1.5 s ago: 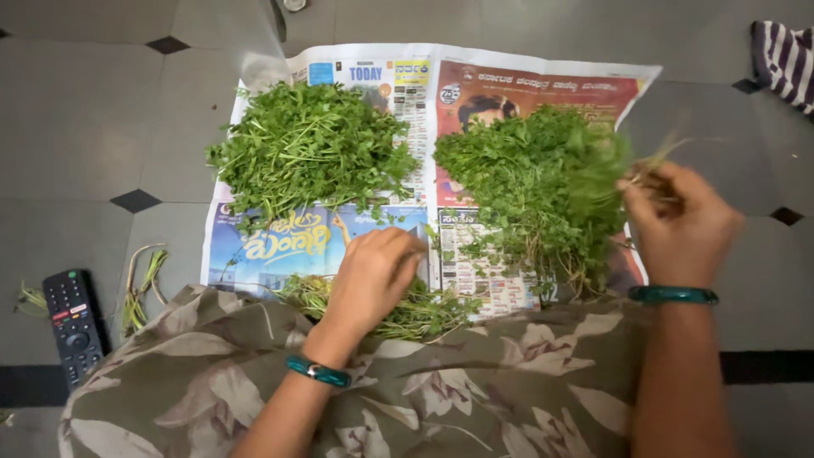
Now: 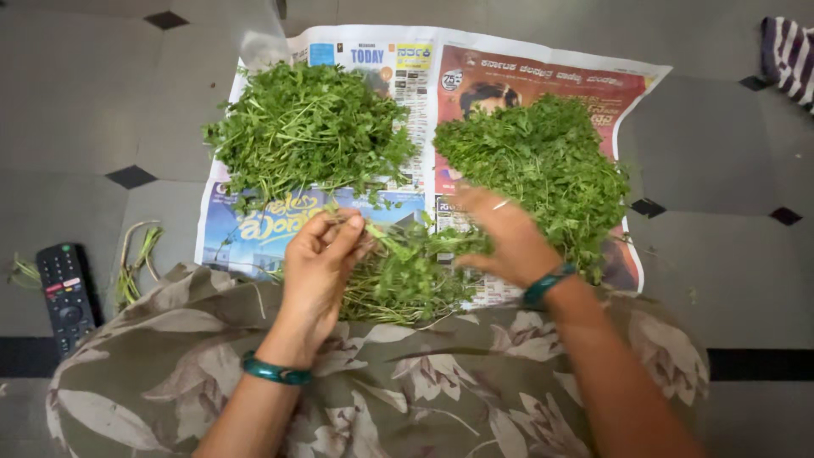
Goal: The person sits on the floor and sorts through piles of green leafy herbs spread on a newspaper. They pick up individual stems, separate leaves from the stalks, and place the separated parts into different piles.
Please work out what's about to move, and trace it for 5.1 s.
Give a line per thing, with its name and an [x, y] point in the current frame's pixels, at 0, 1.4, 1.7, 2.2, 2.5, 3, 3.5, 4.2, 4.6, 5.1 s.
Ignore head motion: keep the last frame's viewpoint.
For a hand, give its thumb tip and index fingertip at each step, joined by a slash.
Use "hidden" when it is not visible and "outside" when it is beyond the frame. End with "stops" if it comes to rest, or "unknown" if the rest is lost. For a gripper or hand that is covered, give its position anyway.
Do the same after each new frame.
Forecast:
coriander sprig: [401, 251] [396, 266] [398, 264] [402, 267] [404, 272] [388, 264] [394, 268] [405, 276] [404, 267] [407, 267]
left hand: [353, 220]/[356, 217] [394, 232]/[388, 218] [391, 229]/[392, 222] [392, 231]/[396, 224] [402, 237]/[404, 231] [375, 220]/[375, 214] [388, 229]/[386, 223] [406, 243]/[402, 241] [389, 228]/[379, 235] [394, 228]/[386, 233]
right hand: [455, 262]/[455, 200] [435, 223]/[428, 218] [444, 212]/[432, 212] [425, 238]/[416, 231] [425, 247]/[419, 240] [582, 166]/[579, 155] [416, 235]/[407, 237] [415, 242]/[410, 244] [480, 206]/[474, 200] [578, 177]/[578, 148]

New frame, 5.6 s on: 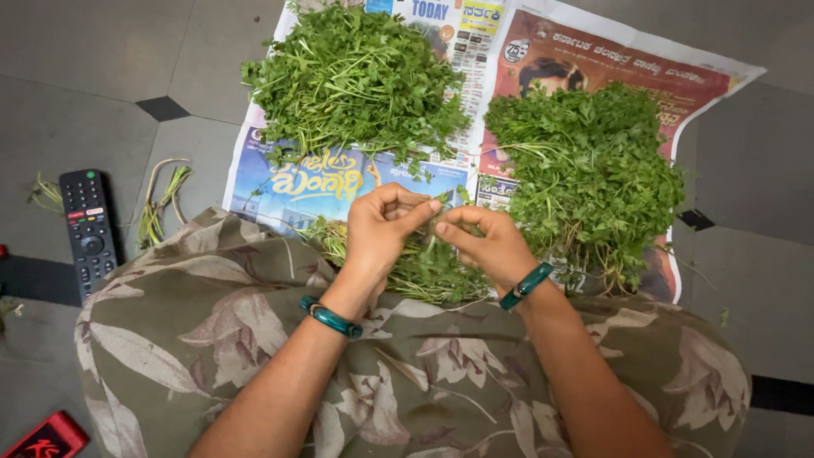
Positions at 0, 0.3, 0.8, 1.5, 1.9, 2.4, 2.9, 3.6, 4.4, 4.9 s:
coriander sprig: [435, 248] [443, 248] [431, 243] [441, 238] [436, 236] [637, 202] [333, 2] hidden hidden hidden
left hand: [432, 204]/[427, 204] [435, 204]/[431, 207] [409, 193]/[409, 189] [422, 194]/[416, 194] [409, 195]/[405, 194] [412, 212]/[417, 204] [308, 214]/[304, 207] [399, 246]/[406, 231] [452, 249]/[451, 222] [424, 198]/[421, 196]
right hand: [442, 227]/[437, 227] [450, 226]/[446, 231] [470, 221]/[469, 226] [442, 219]/[425, 226] [440, 227]/[429, 234] [668, 139]/[646, 151] outside [460, 242]/[464, 228] [504, 218]/[497, 227] [506, 229]/[503, 227]

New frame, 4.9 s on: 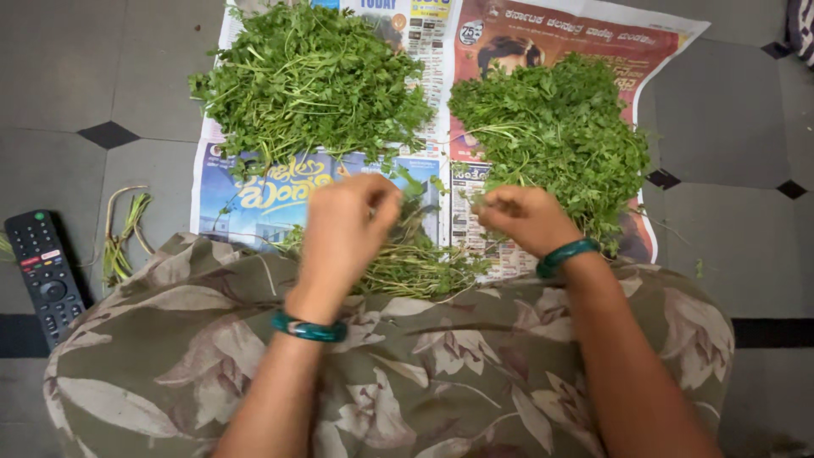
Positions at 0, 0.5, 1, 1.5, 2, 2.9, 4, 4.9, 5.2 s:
coriander sprig: hidden hidden hidden hidden hidden [582, 142] [479, 209] [415, 197] [424, 220]
right hand: [483, 211]/[480, 210] [593, 215]/[597, 205] [517, 193]/[520, 187] [510, 200]/[521, 192] [509, 198]/[521, 183] [615, 137]/[618, 133] [471, 205]/[460, 194] [481, 191]/[473, 184] [431, 219]/[428, 211]

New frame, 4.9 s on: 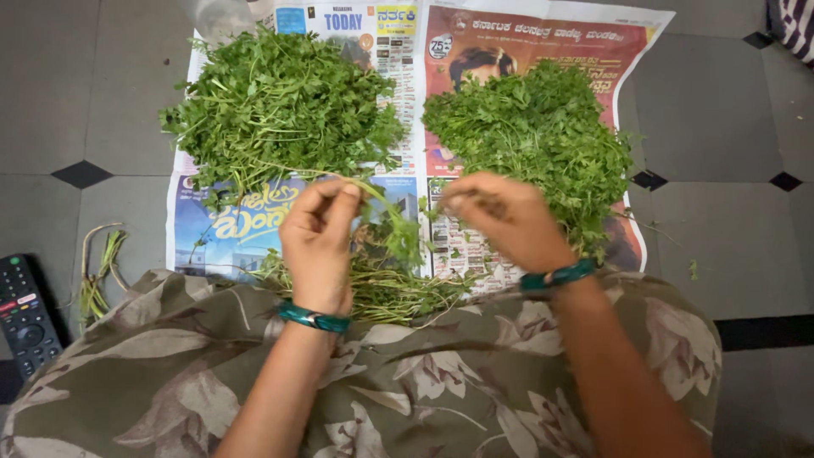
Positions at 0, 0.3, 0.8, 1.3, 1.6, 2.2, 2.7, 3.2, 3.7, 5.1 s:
coriander sprig: [389, 216] [400, 238] [412, 247] [412, 262] [406, 267] [414, 256] [432, 260] [434, 257] [429, 260] hidden
left hand: [349, 192]/[351, 187] [378, 205]/[379, 198] [394, 210]/[390, 198] [396, 210]/[393, 210] [389, 207]/[391, 207] [388, 206]/[387, 203] [403, 214]/[404, 212] [386, 207]/[386, 202] [378, 203]/[382, 201] [376, 264]/[367, 259]
right hand: [457, 205]/[449, 198] [408, 237]/[405, 228] [422, 226]/[413, 216] [415, 231]/[411, 223] [425, 229]/[413, 226] [406, 228]/[399, 228] [428, 226]/[415, 225] [423, 218]/[407, 214] [420, 226]/[407, 227] [468, 132]/[454, 130]

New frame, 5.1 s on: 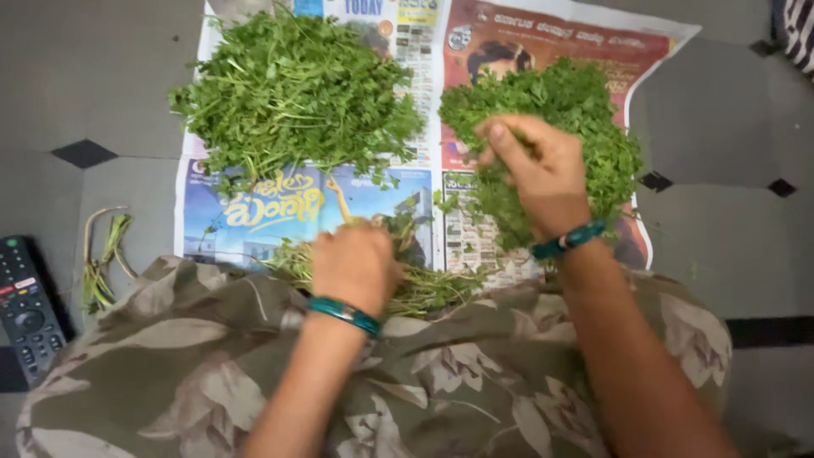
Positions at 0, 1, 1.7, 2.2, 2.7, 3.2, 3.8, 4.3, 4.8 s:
coriander sprig: hidden [532, 158] [570, 146] [455, 238] [441, 203] [406, 195] [438, 224] [429, 255] [398, 253]
left hand: [386, 257]/[377, 251] [414, 263]/[405, 254] [431, 255]/[429, 228] [422, 222]/[419, 204] [410, 221]/[406, 200] [374, 189]/[357, 165] [427, 199]/[426, 185] [420, 217]/[420, 217] [389, 218]/[392, 219]
right hand: [491, 126]/[475, 124] [511, 191]/[513, 167] [617, 153]/[587, 152] [471, 218]/[442, 220] [480, 214]/[448, 214] [484, 215]/[477, 192] [456, 215]/[448, 206] [437, 225]/[431, 217] [420, 235]/[401, 223]

